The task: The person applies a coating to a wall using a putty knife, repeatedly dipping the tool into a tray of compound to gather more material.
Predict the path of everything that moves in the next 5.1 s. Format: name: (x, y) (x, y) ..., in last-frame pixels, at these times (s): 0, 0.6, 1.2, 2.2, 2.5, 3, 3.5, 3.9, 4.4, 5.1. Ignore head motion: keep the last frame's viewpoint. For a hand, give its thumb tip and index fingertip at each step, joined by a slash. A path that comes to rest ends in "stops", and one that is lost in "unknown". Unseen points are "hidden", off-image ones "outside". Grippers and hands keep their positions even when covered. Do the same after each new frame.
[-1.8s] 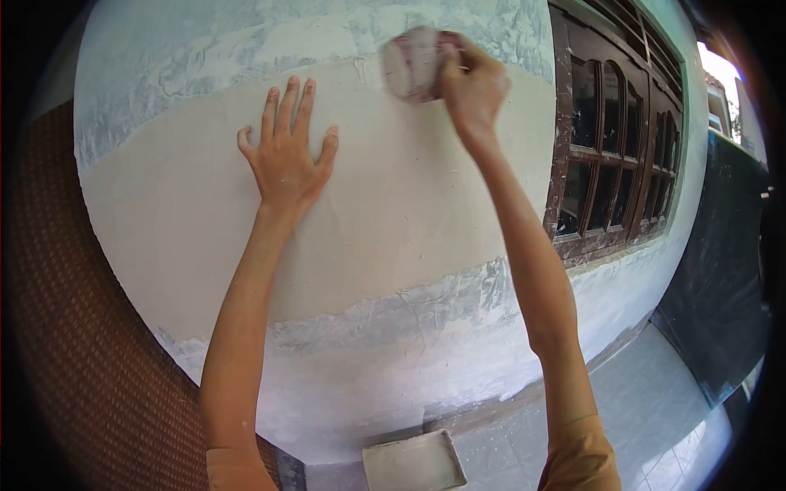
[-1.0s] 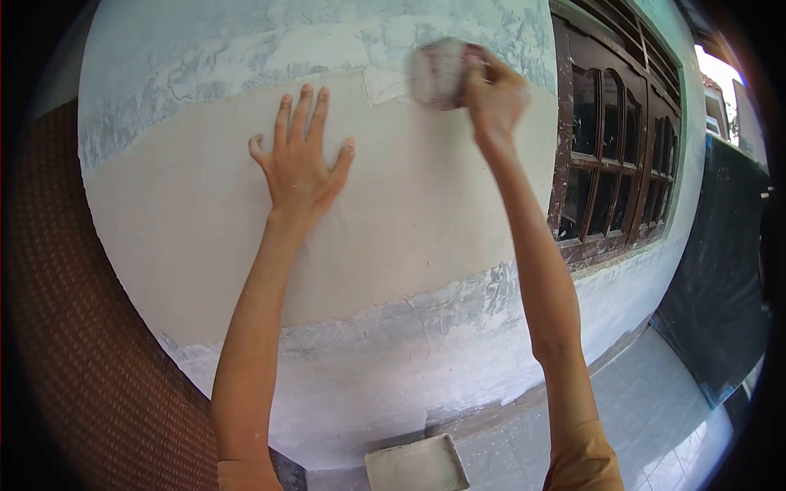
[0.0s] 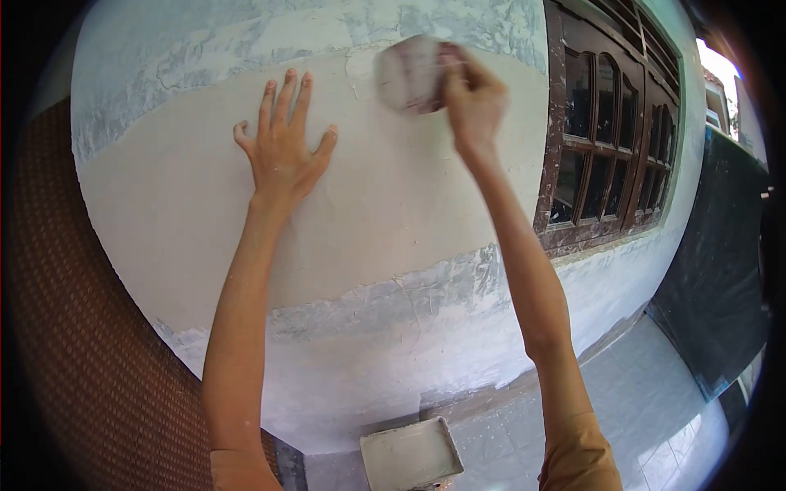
maroon plastic putty scraper: (415, 75) (475, 85) (383, 65) (411, 88) (460, 86) (386, 77) (413, 105) (410, 112) (469, 122) (403, 95)
right hand: (451, 63)/(456, 51) (497, 76)/(499, 68) (417, 46)/(422, 36) (447, 75)/(447, 64) (487, 77)/(487, 68) (418, 60)/(425, 50) (445, 95)/(448, 84) (442, 101)/(444, 90) (496, 117)/(499, 107) (440, 83)/(443, 68)

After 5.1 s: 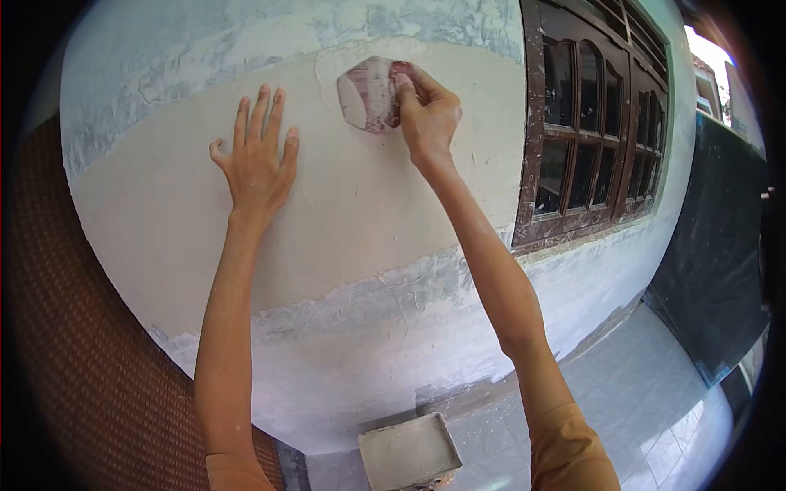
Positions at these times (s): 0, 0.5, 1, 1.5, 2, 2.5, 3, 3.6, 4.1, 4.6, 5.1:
maroon plastic putty scraper: (373, 95) (425, 64) (466, 66) (511, 112) (495, 127) (433, 127) (374, 118) (435, 65) (392, 45) (344, 68) (399, 47)
right hand: (410, 80)/(413, 64) (457, 57)/(464, 49) (494, 60)/(496, 53) (536, 108)/(538, 100) (520, 128)/(524, 115) (463, 123)/(464, 110) (404, 105)/(410, 95) (463, 53)/(464, 41) (426, 28)/(428, 19) (377, 44)/(384, 33) (413, 30)/(423, 22)

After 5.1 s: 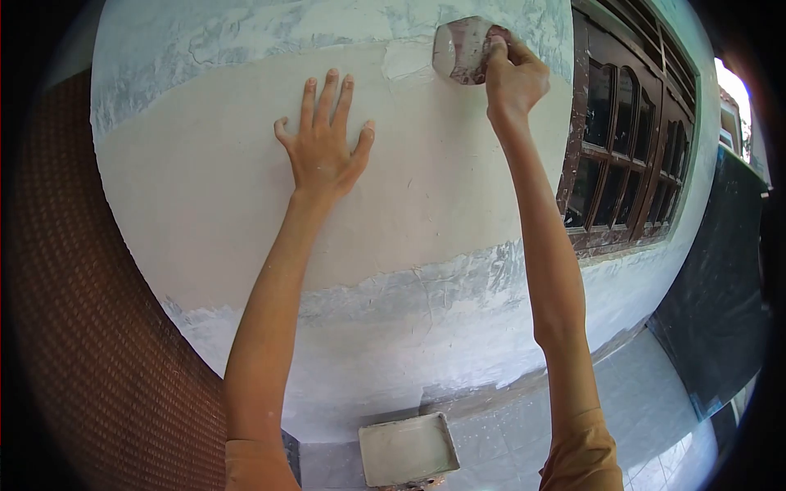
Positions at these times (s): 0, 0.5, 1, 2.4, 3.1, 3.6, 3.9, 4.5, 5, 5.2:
maroon plastic putty scraper: (468, 50) (409, 52) (458, 72) (417, 100) (415, 101) (439, 129) (514, 167) (396, 446) (390, 473) (390, 473)
left hand: (363, 126)/(352, 79) (359, 124)/(349, 79) (353, 126)/(349, 80) (363, 133)/(353, 84) (365, 126)/(351, 82) (366, 135)/(349, 90) (354, 198)/(335, 150) (331, 478)/(328, 476) (362, 486)/(368, 488) (361, 486)/(369, 487)
right hand: (484, 37)/(493, 30) (441, 32)/(447, 26) (486, 59)/(491, 52) (462, 85)/(466, 74) (452, 88)/(454, 77) (471, 116)/(473, 106) (544, 167)/(546, 156) (405, 440)/(402, 433) (393, 467)/(388, 465) (394, 468)/(389, 466)

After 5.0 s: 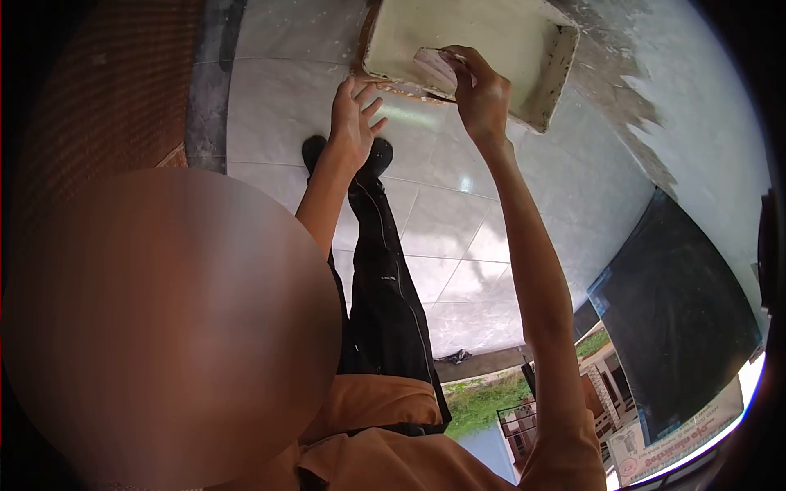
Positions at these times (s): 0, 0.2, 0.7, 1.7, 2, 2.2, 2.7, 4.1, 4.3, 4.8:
maroon plastic putty scraper: (440, 70) (434, 69) (427, 73) (529, 48) hidden hidden hidden hidden hidden hidden
left hand: (350, 76)/(355, 82) (349, 75)/(359, 79) (348, 72)/(361, 72) (326, 50)/(325, 46) unknown
right hand: (457, 60)/(449, 48) (451, 62)/(442, 52) (441, 72)/(432, 60) (567, 61)/(554, 45) unknown

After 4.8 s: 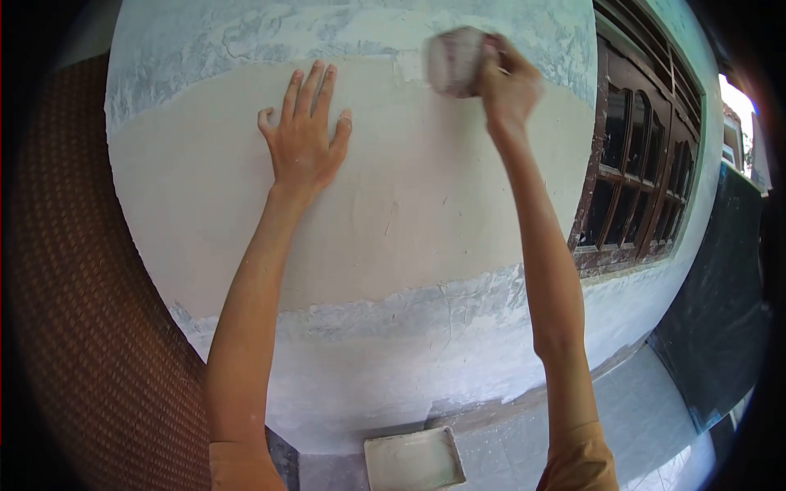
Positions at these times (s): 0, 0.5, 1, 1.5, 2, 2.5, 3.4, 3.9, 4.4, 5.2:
maroon plastic putty scraper: (461, 61) (464, 70) (433, 68) (486, 60) (425, 66) (496, 76) (428, 87) (504, 99) (458, 67) (453, 78)
right hand: (493, 49)/(497, 38) (498, 58)/(502, 49) (462, 52)/(475, 39) (504, 44)/(512, 35) (461, 45)/(469, 31) (519, 66)/(521, 54) (457, 71)/(464, 58) (530, 91)/(534, 81) (493, 55)/(498, 45) (485, 67)/(491, 58)

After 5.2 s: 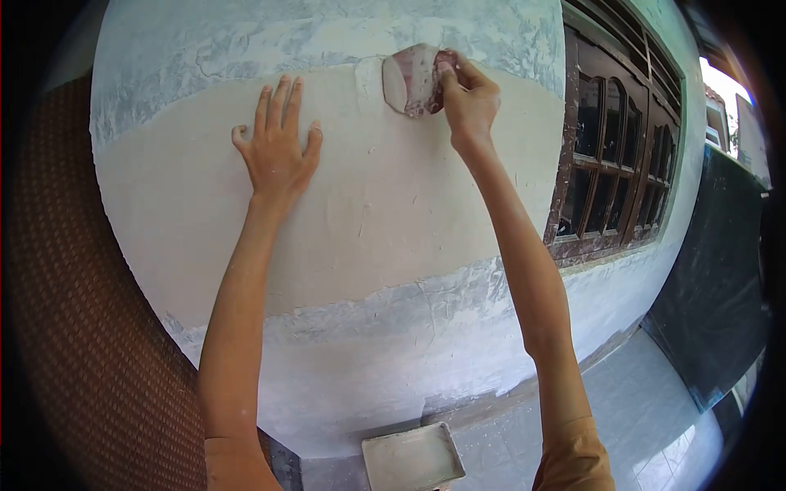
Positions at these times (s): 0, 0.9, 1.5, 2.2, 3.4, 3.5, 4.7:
maroon plastic putty scraper: (415, 81) (480, 73) (404, 76) (404, 62) (397, 96) (429, 96) (449, 148)
right hand: (445, 67)/(452, 58) (505, 67)/(508, 56) (437, 59)/(443, 46) (436, 47)/(440, 33) (428, 78)/(433, 69) (459, 83)/(463, 72) (474, 137)/(476, 126)

